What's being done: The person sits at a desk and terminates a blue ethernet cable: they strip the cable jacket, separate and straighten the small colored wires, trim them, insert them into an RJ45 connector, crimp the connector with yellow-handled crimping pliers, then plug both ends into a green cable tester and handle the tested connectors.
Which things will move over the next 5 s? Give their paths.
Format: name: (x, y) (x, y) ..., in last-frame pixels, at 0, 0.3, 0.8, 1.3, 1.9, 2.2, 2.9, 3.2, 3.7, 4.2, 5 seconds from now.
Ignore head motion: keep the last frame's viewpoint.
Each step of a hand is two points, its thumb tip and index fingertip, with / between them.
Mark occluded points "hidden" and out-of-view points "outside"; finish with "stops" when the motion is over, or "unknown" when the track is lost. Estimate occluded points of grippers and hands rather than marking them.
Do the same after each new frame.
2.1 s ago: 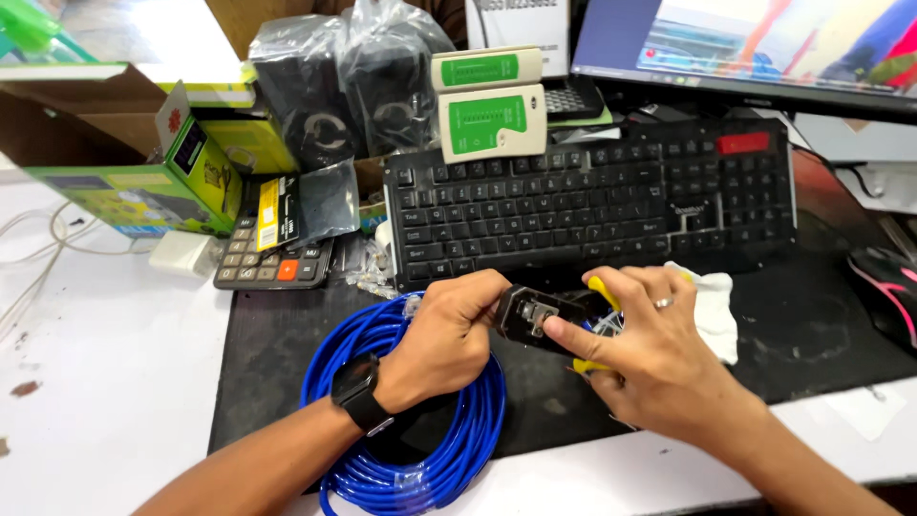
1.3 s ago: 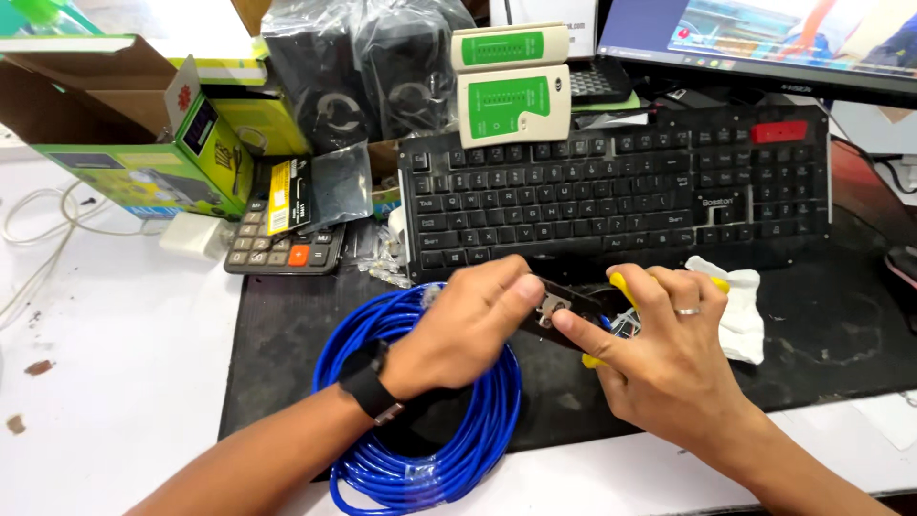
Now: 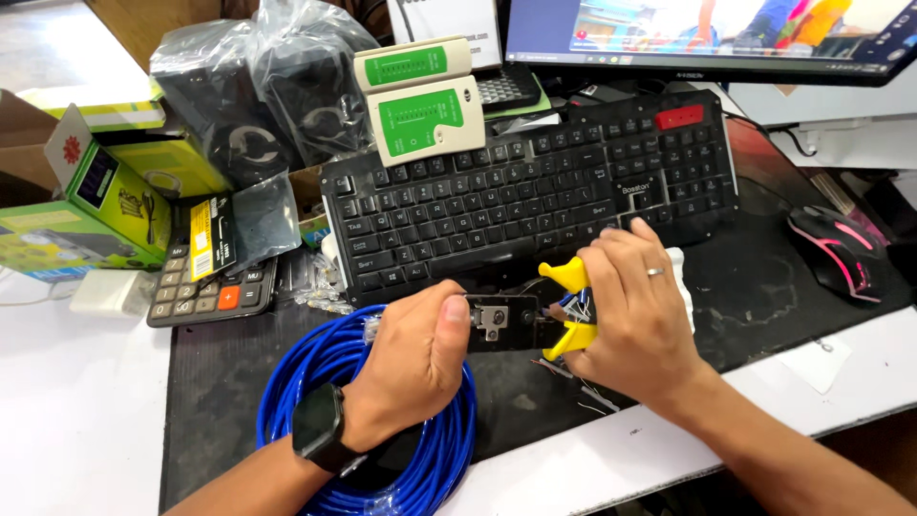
yellow-handled crimping pliers: (545, 321) (548, 324) (534, 331) (549, 327) (546, 330) (545, 320) (591, 334) (587, 350) stops
green and white cable tester: (420, 102) (420, 102) (420, 102) (420, 102) (420, 102) (420, 102) (420, 102) (420, 102) (433, 96) (513, 81) (537, 199)
left hand: (461, 300)/(454, 326) (464, 298)/(451, 333) (475, 323)/(494, 308) (475, 317)/(483, 295) (477, 316)/(476, 298) (468, 308)/(491, 287) (489, 328)/(538, 297) (502, 325)/(535, 297) (511, 330)/(538, 297) (492, 294)/(496, 278) (490, 305)/(488, 289)
right hand: (564, 315)/(582, 252) (564, 321)/(578, 274) (581, 306)/(611, 278) (596, 302)/(626, 284) (584, 314)/(603, 287) (563, 319)/(574, 263) (628, 353)/(615, 266) (609, 326)/(602, 246) (439, 135)/(504, 45) (564, 81)/(564, 43) (595, 206)/(598, 144)

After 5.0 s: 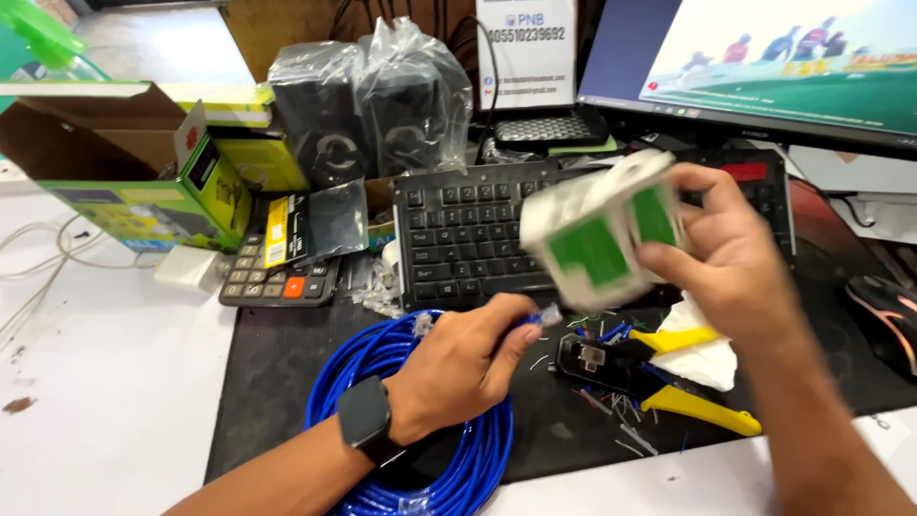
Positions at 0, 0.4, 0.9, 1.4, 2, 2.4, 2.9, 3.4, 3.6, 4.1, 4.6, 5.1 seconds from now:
coiled blue ethernet cable: (410, 419) (409, 421) (408, 420) (405, 419) (408, 432) (407, 426) (419, 413) (419, 411) (416, 409) (423, 412) stops
green and white cable tester: (605, 232) (634, 326) (621, 305) (614, 302) (625, 286) (625, 285) (598, 321) (597, 324) (585, 332) (581, 325) (591, 329) (583, 324)
left hand: (534, 330)/(533, 315) (543, 351)/(546, 334) (549, 354)/(548, 335) (543, 347)/(521, 348) (439, 297)/(439, 263) (420, 365)/(434, 349) (520, 321)/(501, 308) (517, 327)/(497, 318) (507, 326)/(492, 316) (504, 313)/(497, 285) (505, 330)/(511, 282) (488, 317)/(504, 270)
right hand: (649, 248)/(659, 189) (638, 269)/(616, 259) (638, 247)/(623, 236) (628, 260)/(621, 238) (647, 228)/(634, 222) (644, 229)/(632, 223) (611, 260)/(590, 258) (597, 269)/(579, 268) (587, 280)/(574, 272) (585, 272)/(575, 269) (595, 273)/(585, 267) (637, 272)/(599, 232)

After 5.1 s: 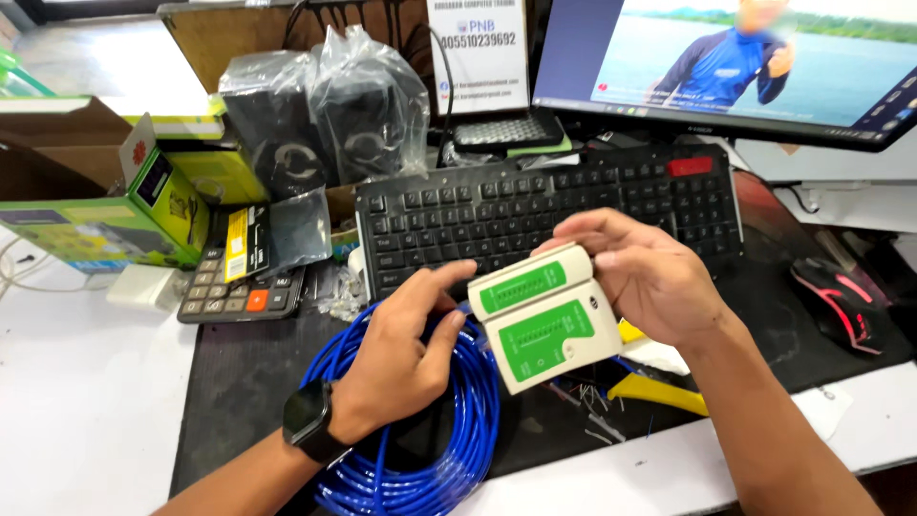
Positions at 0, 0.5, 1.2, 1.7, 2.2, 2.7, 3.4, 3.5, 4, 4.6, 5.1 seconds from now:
green and white cable tester: (545, 318) (530, 314) (522, 298) (521, 298) (521, 298) (529, 296) stops
left hand: (457, 319)/(470, 271) (448, 313)/(448, 264) (474, 336)/(462, 257) (471, 337)/(458, 258) (470, 336)/(457, 259) (479, 337)/(465, 258) stops
right hand: (598, 266)/(561, 229) (564, 359)/(541, 228) (567, 324)/(533, 219) (564, 328)/(534, 221) stops

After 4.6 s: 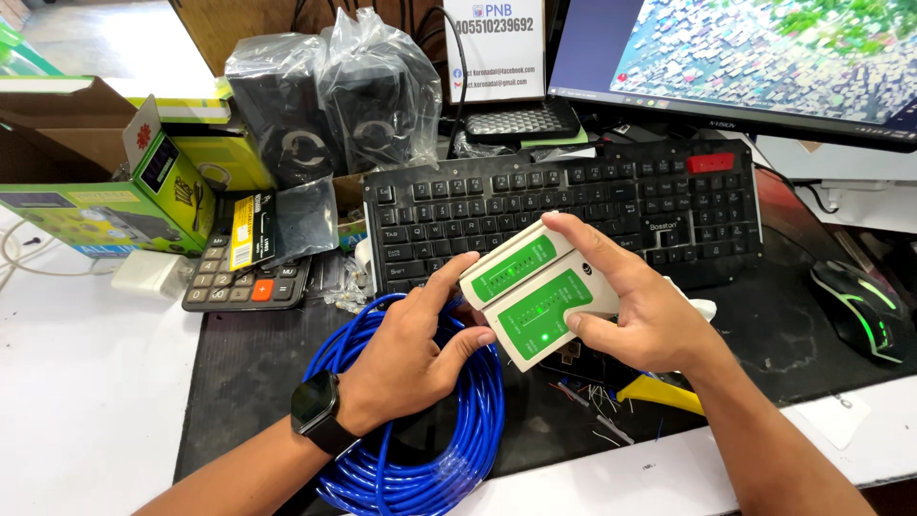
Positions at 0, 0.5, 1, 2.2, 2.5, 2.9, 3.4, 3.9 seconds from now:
green and white cable tester: (539, 294) (538, 294) (537, 294) (530, 286) (527, 284) (522, 273) (511, 278) (535, 352)
left hand: (489, 335)/(477, 254) (488, 334)/(476, 254) (488, 336)/(476, 255) (460, 303)/(470, 305) (452, 301)/(462, 301) (456, 317)/(465, 307) (439, 303)/(449, 301) (473, 342)/(461, 341)
right hand: (579, 321)/(551, 220) (580, 323)/(549, 220) (580, 322)/(548, 222) (571, 323)/(547, 234) (566, 316)/(581, 191) (558, 294)/(550, 259) (570, 312)/(543, 258) (537, 312)/(524, 279)

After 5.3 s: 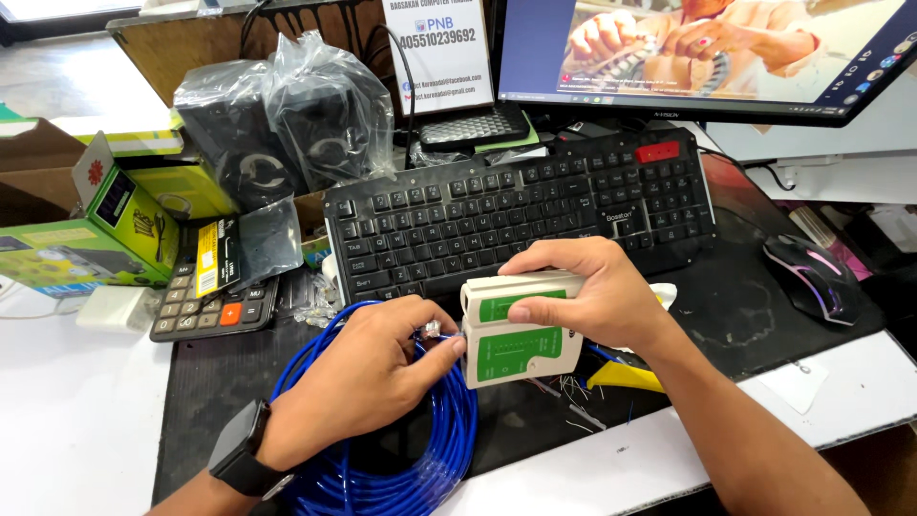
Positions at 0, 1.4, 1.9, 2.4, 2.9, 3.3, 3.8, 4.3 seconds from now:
yellow-handled crimping pliers: (595, 367) (595, 367) (595, 367) (595, 367) (595, 367) (595, 367) (595, 367) (544, 323)
coiled blue ethernet cable: (375, 413) (133, 513) outside outside outside outside hidden hidden
green and white cable tester: (521, 327) (388, 364) (280, 390) (325, 356) (207, 459) (143, 481) stops
left hand: (459, 347)/(452, 341) outside outside outside outside (145, 383)/(112, 357) (396, 375)/(385, 349) (419, 383)/(416, 301)
right hand: (517, 317)/(507, 282) (490, 275)/(459, 247) (390, 289)/(377, 252) (411, 277)/(400, 249) (376, 336)/(366, 286) (455, 290)/(442, 276) (621, 385)/(587, 294) (582, 373)/(574, 279)

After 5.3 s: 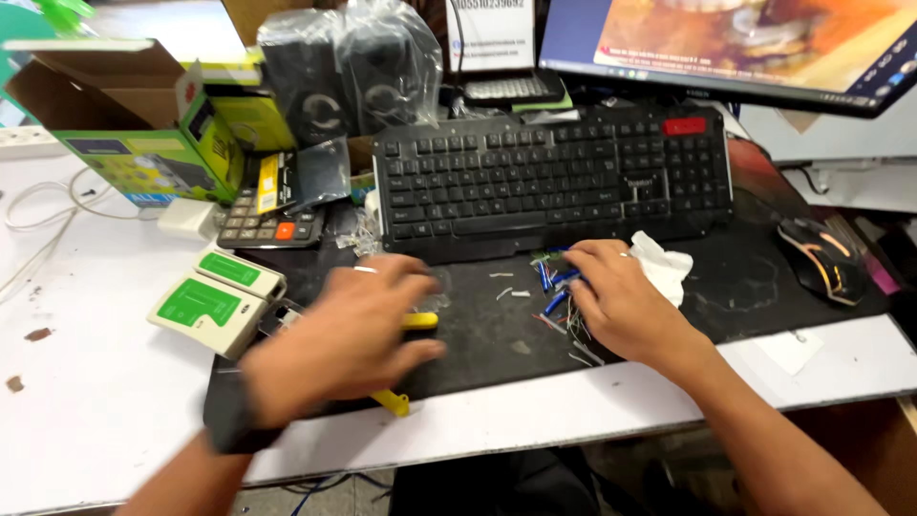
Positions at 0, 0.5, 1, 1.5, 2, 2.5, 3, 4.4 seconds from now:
crumpled white tissue: (661, 267) (661, 267) (661, 267) (697, 259) (703, 268) stops
bunch of wire scraps: (560, 294) (556, 280) (571, 297) (613, 310) (576, 291) (548, 267) (552, 281) (528, 299)
left hand: (428, 353)/(425, 290) (544, 316)/(529, 270) (559, 327)/(546, 260) (611, 338)/(602, 271) (543, 314)/(557, 252) (522, 277)/(528, 247) (528, 253)/(532, 248) (486, 227)/(500, 246)
right hand: (578, 289)/(570, 259) (570, 289)/(581, 252) (608, 302)/(595, 266) (699, 276)/(685, 260) (568, 344)/(604, 254) (560, 323)/(545, 275) (590, 322)/(567, 311) (570, 307)/(534, 278)

